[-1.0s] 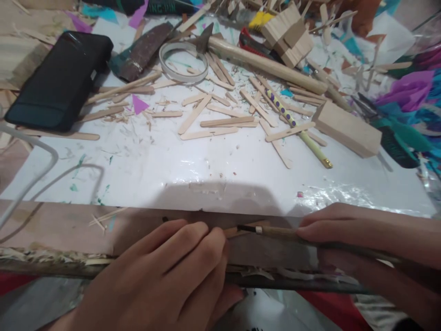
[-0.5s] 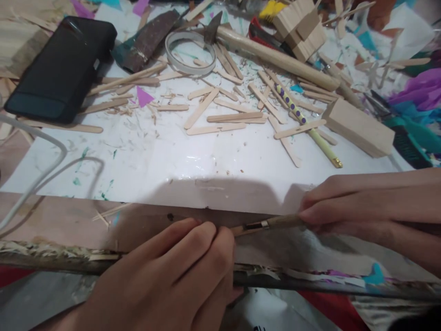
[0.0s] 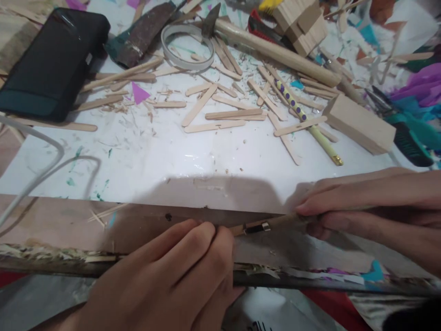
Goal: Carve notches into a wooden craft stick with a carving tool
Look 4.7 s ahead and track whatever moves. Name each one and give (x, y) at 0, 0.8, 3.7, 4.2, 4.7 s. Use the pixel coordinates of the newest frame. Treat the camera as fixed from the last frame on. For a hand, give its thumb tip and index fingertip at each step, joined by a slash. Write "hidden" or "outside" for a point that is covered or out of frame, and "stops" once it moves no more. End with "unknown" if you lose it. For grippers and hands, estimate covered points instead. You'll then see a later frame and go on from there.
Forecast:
wooden-handled carving tool: (300, 220) (304, 231) hidden hidden (290, 275)
notched wooden craft stick: (237, 230) (237, 230) (236, 222) (238, 222) (242, 243)
left hand: (233, 275)/(231, 257) (243, 285)/(243, 253) (218, 253)/(234, 227) (210, 253)/(237, 229) (205, 254)/(237, 244)
right hand: (323, 221)/(301, 209) (329, 236)/(306, 228) unknown

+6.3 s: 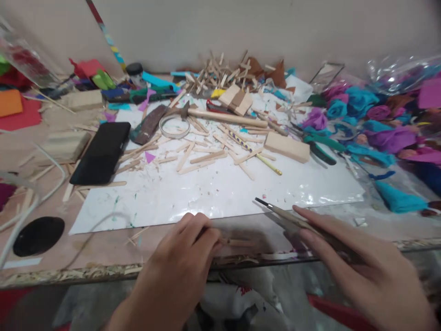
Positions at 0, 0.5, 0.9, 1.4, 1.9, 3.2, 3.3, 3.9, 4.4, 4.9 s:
wooden-handled carving tool: (307, 228) (302, 191) (302, 185) (302, 177) stops
notched wooden craft stick: (231, 242) (244, 156) (232, 139) (223, 126) (177, 105) (225, 156) (225, 156) (223, 155) (222, 165) (225, 155)
pale wooden craft stick: (248, 156) (248, 156) (247, 149) (246, 136) (241, 140) (233, 164) stops
left hand: (213, 240)/(221, 251) (221, 160)/(227, 175) unknown
right hand: (309, 230)/(296, 211) (291, 181)/(274, 174) unknown

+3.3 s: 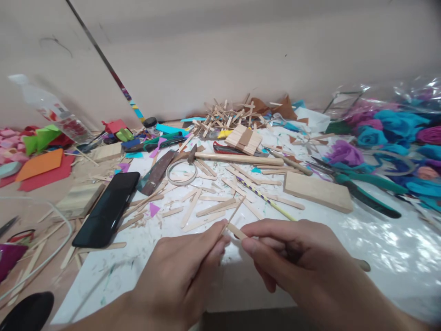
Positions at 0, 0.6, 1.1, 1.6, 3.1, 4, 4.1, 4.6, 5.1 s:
wooden-handled carving tool: (361, 265) (361, 265) (361, 265) (361, 265) (361, 265) (361, 265) (361, 265) (325, 264) (322, 225)
notched wooden craft stick: (231, 218) (229, 217) (227, 234) (231, 218) (228, 218) (259, 308) (265, 323) (248, 273) (248, 271)
pale wooden craft stick: (240, 234) (236, 233) (236, 235) (238, 234) (240, 232) (289, 229) (292, 230) (298, 219) hidden
left hand: (221, 247)/(232, 233) (218, 248)/(232, 236) (231, 233)/(243, 257) (232, 235)/(240, 242) (236, 234)/(236, 236) (238, 293)/(244, 322) (242, 303)/(250, 327) (222, 267)/(224, 285) (219, 267)/(225, 290)
right hand: (235, 235)/(236, 263) (234, 235)/(238, 264) (237, 241)/(234, 263) (239, 239)/(237, 265) (240, 237)/(237, 259) (298, 232)/(293, 239) (304, 229)/(295, 233) (308, 254)/(297, 251) (302, 207)/(286, 208)

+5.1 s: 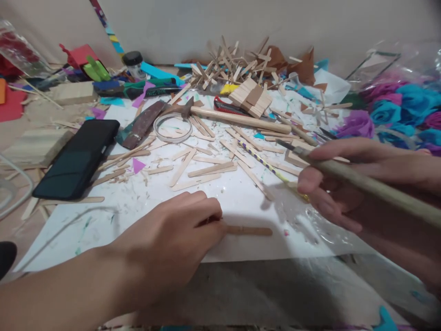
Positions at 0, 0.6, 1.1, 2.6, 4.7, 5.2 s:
wooden-handled carving tool: (362, 182) (286, 198) (306, 203) (297, 216) (266, 267) (271, 260)
notched wooden craft stick: (241, 230) (240, 230) (237, 229) (237, 231) (232, 230) (232, 230)
left hand: (211, 225)/(215, 245) (208, 226)/(211, 246) (211, 227)/(211, 245) (212, 226)/(216, 241) (209, 244)/(209, 252) (205, 233)/(213, 248)
right hand: (322, 168)/(300, 169) (242, 196)/(253, 208) (246, 209)/(255, 226) (242, 216)/(251, 229) (261, 257)/(259, 275) (272, 254)/(254, 249)

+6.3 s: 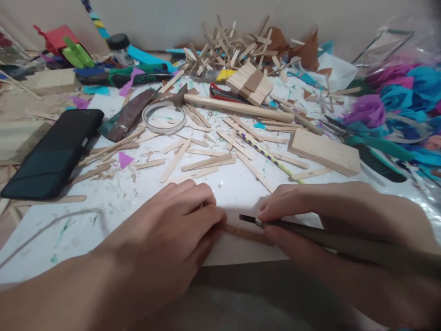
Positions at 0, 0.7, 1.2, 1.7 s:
wooden-handled carving tool: (338, 242) (326, 227) (317, 254) (310, 247)
notched wooden craft stick: (238, 232) (236, 244) (234, 238) (234, 238)
left hand: (213, 218)/(220, 230) (202, 227)/(211, 253) (203, 226)/(215, 249) (204, 224)/(216, 246)
right hand: (270, 224)/(271, 237) (250, 229)/(267, 229) (275, 247)/(268, 236) (265, 251)/(258, 250)

